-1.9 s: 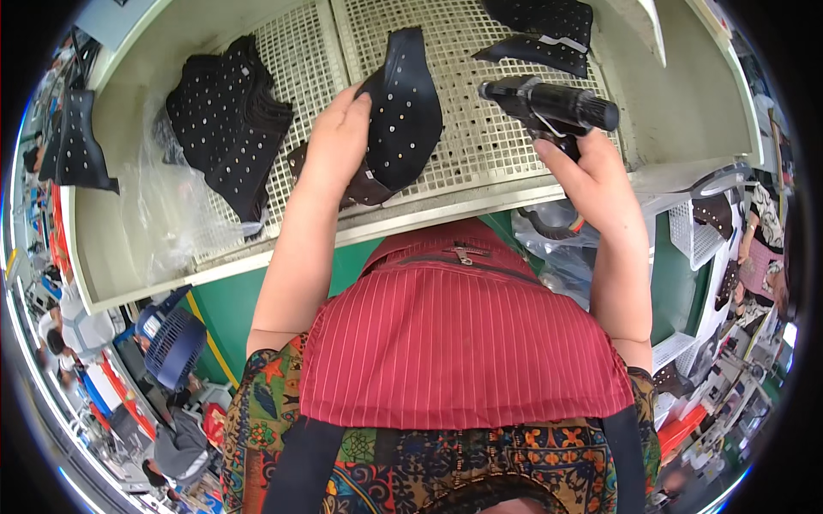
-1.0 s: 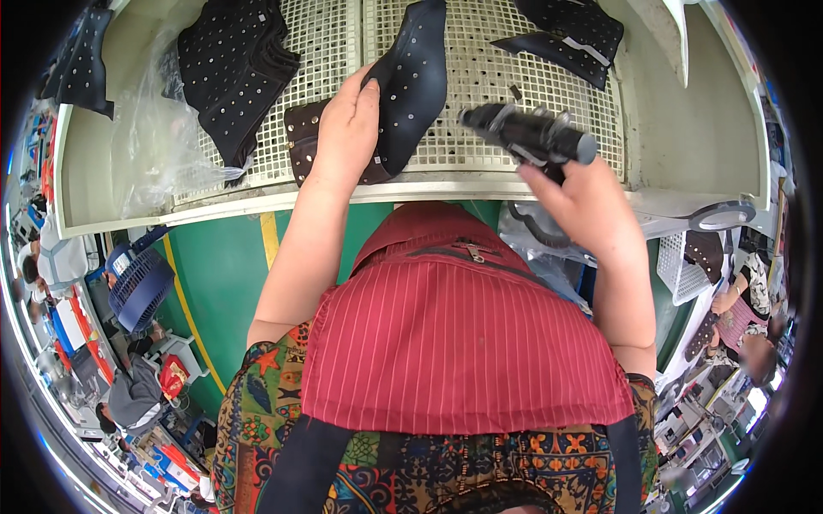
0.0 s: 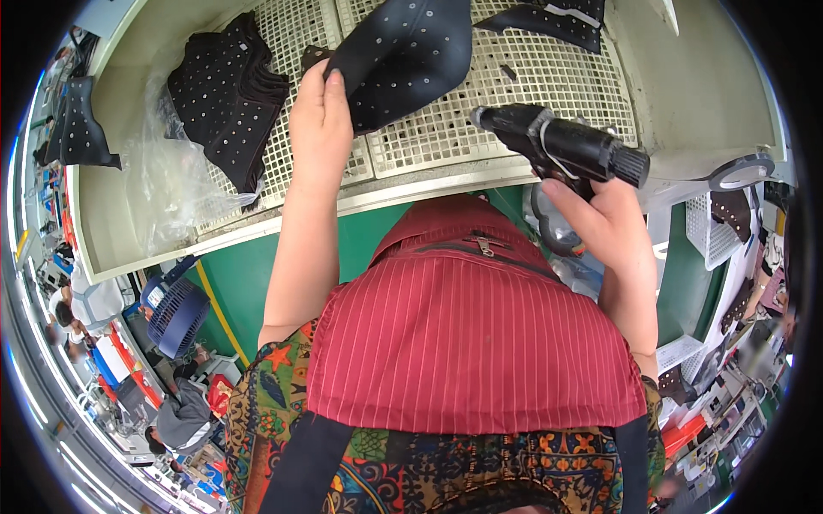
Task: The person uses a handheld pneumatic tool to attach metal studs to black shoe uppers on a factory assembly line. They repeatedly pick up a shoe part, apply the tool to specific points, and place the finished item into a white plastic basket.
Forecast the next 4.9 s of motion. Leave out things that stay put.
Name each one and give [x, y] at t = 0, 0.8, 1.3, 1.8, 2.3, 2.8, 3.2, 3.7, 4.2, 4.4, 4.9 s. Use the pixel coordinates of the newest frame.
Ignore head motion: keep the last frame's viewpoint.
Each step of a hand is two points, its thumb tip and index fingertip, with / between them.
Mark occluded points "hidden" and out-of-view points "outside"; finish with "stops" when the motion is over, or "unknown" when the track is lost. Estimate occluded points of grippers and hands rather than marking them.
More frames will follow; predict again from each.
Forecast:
black pneumatic spray gun: [559, 141] [459, 103] [502, 105] [571, 122] [594, 109] [592, 105] [589, 101] [585, 93] [585, 93] [591, 99] [539, 60]
studded brown shoe upper with black lining: [401, 62] [385, 78] [397, 71] [394, 61] [370, 94] [434, 95] [377, 64] [337, 92] [350, 90] [356, 77] [357, 83]
left hand: [334, 72]/[336, 60] [328, 117]/[331, 96] [346, 103]/[348, 82] [336, 79]/[336, 62] [315, 32]/[329, 15] [308, 49]/[272, 20] [321, 131]/[348, 114] [266, 68]/[279, 32] [311, 28]/[335, 24] [323, 11]/[334, 18] [327, 17]/[336, 23]
right hand: [551, 187]/[545, 149] [469, 149]/[479, 116] [498, 151]/[507, 123] [564, 167]/[564, 133] [607, 109]/[620, 107] outside outside [405, 79]/[397, 81] [595, 117]/[614, 106] [594, 123]/[610, 125] [553, 103]/[544, 84]

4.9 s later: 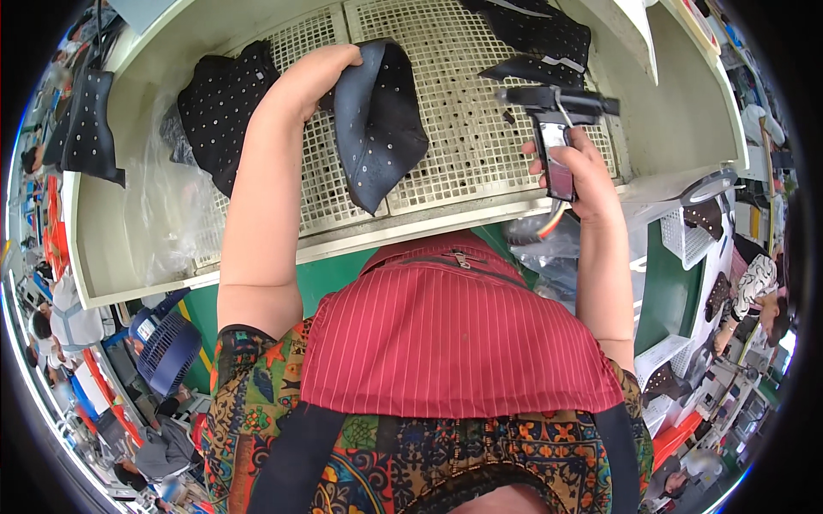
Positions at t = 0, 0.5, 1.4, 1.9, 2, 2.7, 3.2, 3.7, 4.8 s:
black pneumatic spray gun: [554, 116] [460, 98] [474, 102] [512, 127] [515, 136] [496, 158] [541, 120] [577, 147] [577, 147]
studded brown shoe upper with black lining: [378, 123] [379, 119] [391, 120] [382, 134] [386, 139] [383, 147] [353, 150] [533, 251] [651, 465]
left hand: [356, 56]/[362, 63] [363, 49]/[368, 60] [374, 55]/[383, 64] [358, 109]/[374, 91] [357, 123]/[371, 103] [354, 131]/[369, 113] [290, 91]/[292, 73] [578, 218]/[579, 206] [630, 291]/[629, 286]
right hand: [553, 147]/[543, 129] [466, 132]/[481, 103] [485, 139]/[500, 113] [511, 165]/[518, 141] [515, 174]/[521, 149] [499, 194]/[502, 172] [525, 144]/[529, 146] [578, 251]/[607, 215] [640, 487]/[638, 487]

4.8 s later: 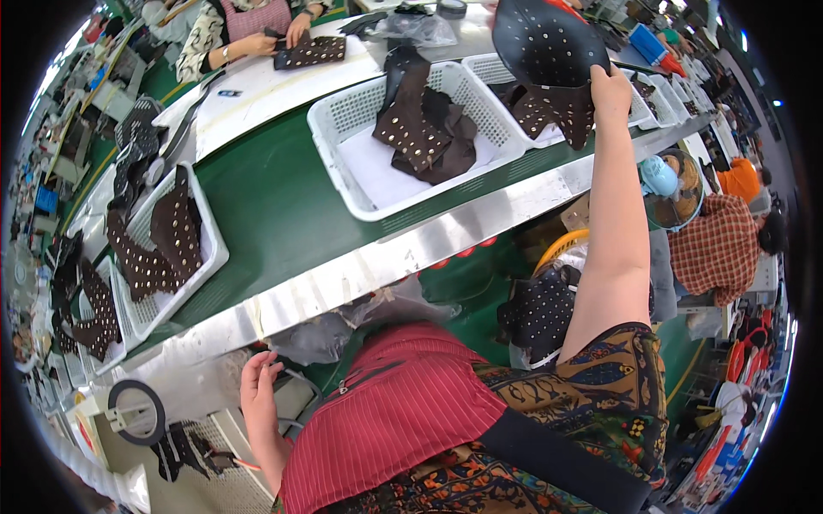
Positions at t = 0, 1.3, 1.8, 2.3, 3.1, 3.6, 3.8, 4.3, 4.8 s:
studded brown shoe upper with black lining: [553, 58] [557, 76] [557, 76] [557, 76] [557, 76] [557, 76] [557, 76] [557, 76] hidden
studded brown shoe upper with black lining: [529, 113] [526, 101] [482, 124] [279, 285] [267, 299] [288, 251] [276, 288] [281, 381] outside
left hand: [265, 367]/[266, 354] [342, 266]/[338, 257] [326, 263]/[321, 236] [300, 374]/[285, 349] [268, 327]/[282, 336] [300, 300]/[308, 307] [269, 333]/[273, 333] [282, 459]/[283, 456] outside
right hand: [595, 67]/[596, 65] [539, 83]/[537, 74] [527, 70]/[514, 42] [241, 279]/[209, 283] [279, 330]/[292, 304] [324, 305]/[339, 287] [317, 309]/[324, 294] [288, 413]/[288, 397] outside

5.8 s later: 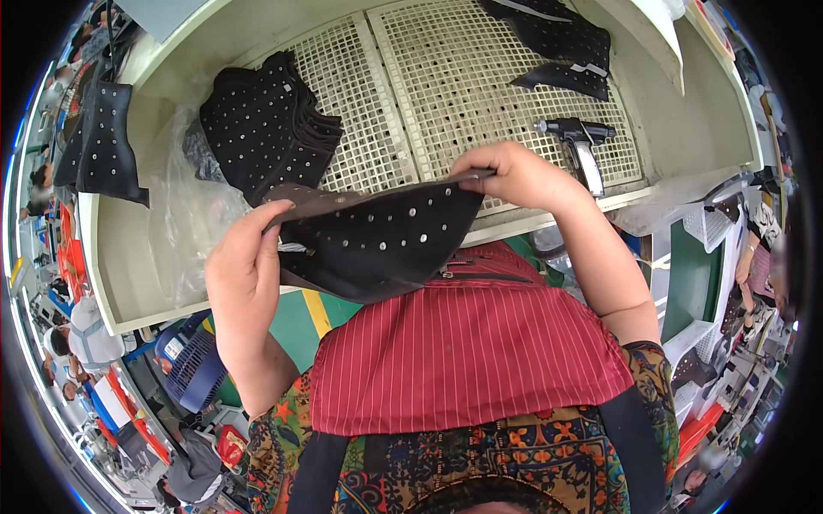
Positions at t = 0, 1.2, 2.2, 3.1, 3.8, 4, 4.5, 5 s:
black pneumatic spray gun: [576, 137] [572, 139] [535, 103] [559, 142] [555, 146] [564, 160] [589, 157] [570, 150]
studded brown shoe upper with black lining: [373, 238] [420, 155] [416, 149] [427, 158] [429, 164] [431, 158] [404, 91] [445, 118]
left hand: [271, 226]/[282, 204] [401, 119]/[385, 115] [378, 120]/[380, 117] [404, 126]/[402, 128] [403, 143]/[401, 138] [386, 140]/[376, 132] [335, 46]/[313, 39] [396, 134]/[389, 120]
right hand: [464, 189]/[453, 175] [573, 161]/[574, 157] [540, 150]/[543, 122] [562, 184]/[563, 155] [568, 184]/[564, 158] [575, 198]/[570, 172] [596, 195]/[588, 175] [576, 191]/[566, 167]

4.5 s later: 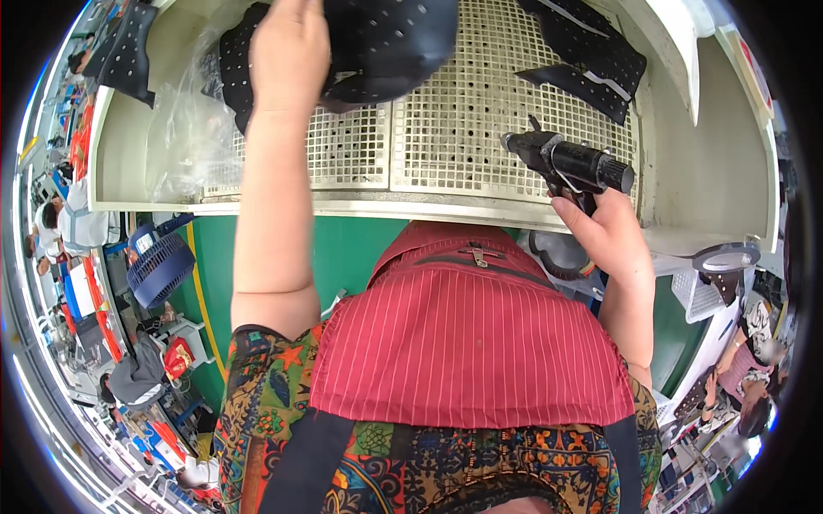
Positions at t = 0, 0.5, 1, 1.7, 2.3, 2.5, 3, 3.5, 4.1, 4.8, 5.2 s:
black pneumatic spray gun: [568, 163] [547, 148] [489, 126] [479, 124] [488, 115] [527, 117] [527, 117] [545, 124] [458, 108] [584, 153] [550, 125]
studded brown shoe upper with black lining: [383, 49] [422, 83] [412, 94] [415, 91] [419, 83] [426, 80] [430, 74] [426, 75] [402, 87] [407, 89] [477, 145]
left hand: outside [365, 86]/[368, 74] [364, 122]/[369, 106] [373, 134]/[374, 109] [378, 110]/[379, 89] [379, 100]/[381, 83] [383, 74]/[386, 62] [374, 86]/[375, 67] [351, 117]/[352, 93] [325, 33]/[334, 12] [470, 65]/[491, 54]
right hand: [560, 202]/[561, 180] [535, 188]/[535, 163] [494, 168]/[499, 139] [488, 163]/[493, 137] [488, 154]/[497, 130] [518, 153]/[529, 135] [522, 158]/[526, 132] [535, 165]/[541, 139] [464, 148]/[472, 123] [589, 174]/[595, 170] [519, 78]/[520, 42]

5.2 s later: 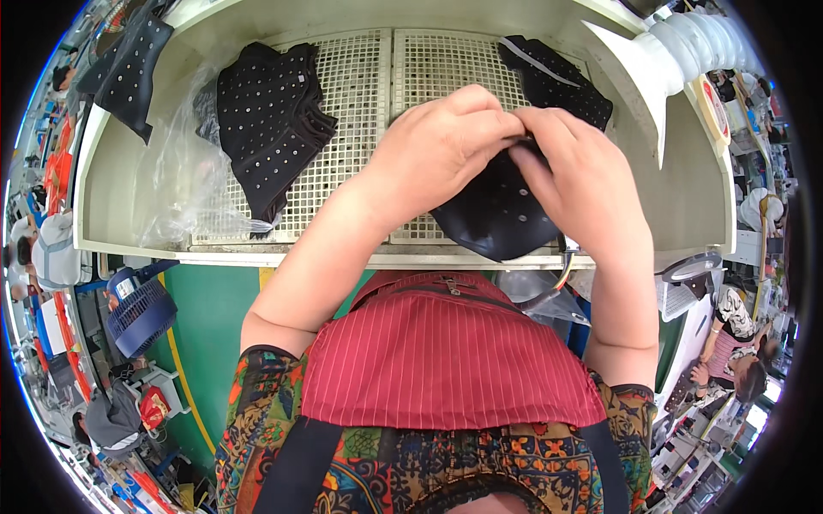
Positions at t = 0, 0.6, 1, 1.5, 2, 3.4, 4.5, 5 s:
black pneumatic spray gun: [568, 242] [568, 242] [568, 242] [568, 242] [568, 194] [491, 170] [515, 223] [557, 193]
studded brown shoe upper with black lining: [495, 208] [471, 162] [418, 151] [408, 163] [418, 163] [419, 170] [411, 181] [408, 165]
left hand: [489, 137]/[508, 128] [402, 209]/[425, 208] [352, 105]/[363, 102] [406, 82]/[412, 86] [430, 80]/[425, 91] [445, 98]/[441, 102] [401, 122]/[416, 112] [371, 87]/[405, 62]
right hand: [531, 151]/[535, 120] [525, 93]/[519, 83] [481, 156]/[472, 148] [546, 197]/[557, 188] [553, 218]/[557, 209] [517, 221]/[529, 185] [517, 258]/[518, 229] [533, 214]/[539, 203]

